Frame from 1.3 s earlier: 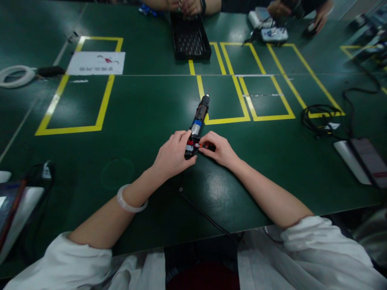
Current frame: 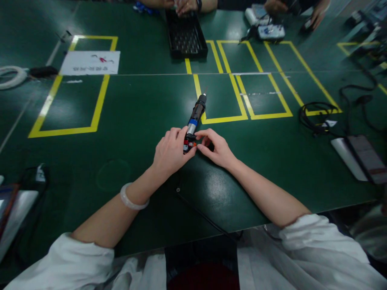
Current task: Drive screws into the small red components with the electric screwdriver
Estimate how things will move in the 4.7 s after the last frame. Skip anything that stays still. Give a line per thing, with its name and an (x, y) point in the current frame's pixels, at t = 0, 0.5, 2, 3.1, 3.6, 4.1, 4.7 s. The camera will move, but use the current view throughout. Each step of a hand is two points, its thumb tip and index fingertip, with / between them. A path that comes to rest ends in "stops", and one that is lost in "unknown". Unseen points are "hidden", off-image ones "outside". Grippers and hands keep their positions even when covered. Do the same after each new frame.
black electric screwdriver with exposed motor: (193, 126) (145, 106) (82, 105) stops
small red switch component: (192, 144) (144, 124) (181, 136) (198, 141) stops
left hand: (193, 147)/(187, 129) (151, 125)/(139, 111) (181, 134)/(185, 127) (200, 145)/(196, 142) stops

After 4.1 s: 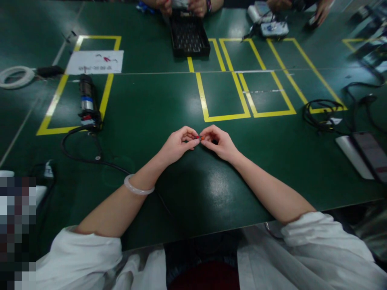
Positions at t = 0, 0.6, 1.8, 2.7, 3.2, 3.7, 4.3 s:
black electric screwdriver with exposed motor: (88, 102) (88, 102) (88, 102) (98, 101) (102, 101) (175, 108) (198, 120)

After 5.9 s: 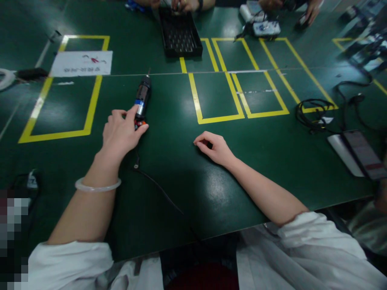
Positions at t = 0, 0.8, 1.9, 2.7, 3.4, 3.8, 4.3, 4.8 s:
black electric screwdriver with exposed motor: (140, 106) (62, 106) stops
small red switch component: (140, 123) (73, 120) (191, 148) (193, 146) (194, 146) (192, 148) (193, 148) (193, 145)
left hand: (150, 124)/(138, 107) (119, 124)/(104, 115) (191, 142)/(196, 135) (194, 147)/(192, 148) (194, 149)/(192, 147) (195, 153)/(191, 150) (193, 153)/(191, 149) (193, 150)/(191, 147)
right hand: (197, 144)/(195, 146) (197, 144)/(195, 146) (193, 153)/(192, 148) (194, 150)/(194, 146) (194, 151)/(193, 145) (194, 150)/(194, 147) (195, 150)/(195, 147) (197, 148)/(195, 143)

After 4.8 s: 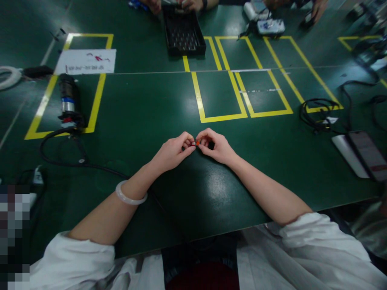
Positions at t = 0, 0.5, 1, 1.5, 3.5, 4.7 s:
black electric screwdriver with exposed motor: (68, 104) (68, 104) (68, 104) (68, 104) (90, 102) (192, 123)
left hand: (196, 148)/(193, 146) (195, 149)/(193, 145) (197, 149)/(193, 144) (193, 147)/(193, 143) (113, 122)/(92, 114) (191, 149)/(187, 127)

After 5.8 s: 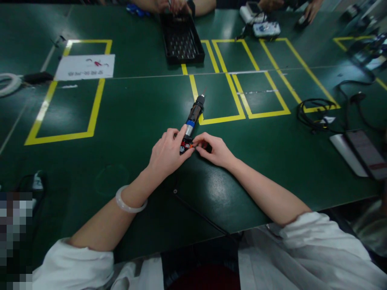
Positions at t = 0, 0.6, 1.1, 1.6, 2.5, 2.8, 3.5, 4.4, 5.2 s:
black electric screwdriver with exposed motor: (190, 127) (144, 109) (78, 107) stops
small red switch component: (189, 146) (142, 125) (84, 123) (123, 131) (195, 145) stops
left hand: (191, 149)/(185, 127) (152, 126)/(137, 112) (98, 120)/(77, 114) unknown

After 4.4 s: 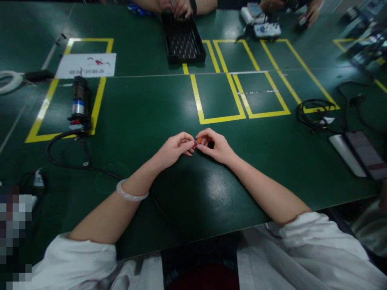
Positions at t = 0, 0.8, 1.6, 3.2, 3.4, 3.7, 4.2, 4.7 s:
black electric screwdriver with exposed motor: (79, 106) (79, 106) (79, 106) (79, 104) (93, 104) (128, 105) (183, 122) (189, 126)
left hand: (197, 144)/(194, 144) (198, 148)/(192, 141) (195, 145)/(193, 142) (99, 126)/(82, 120) unknown

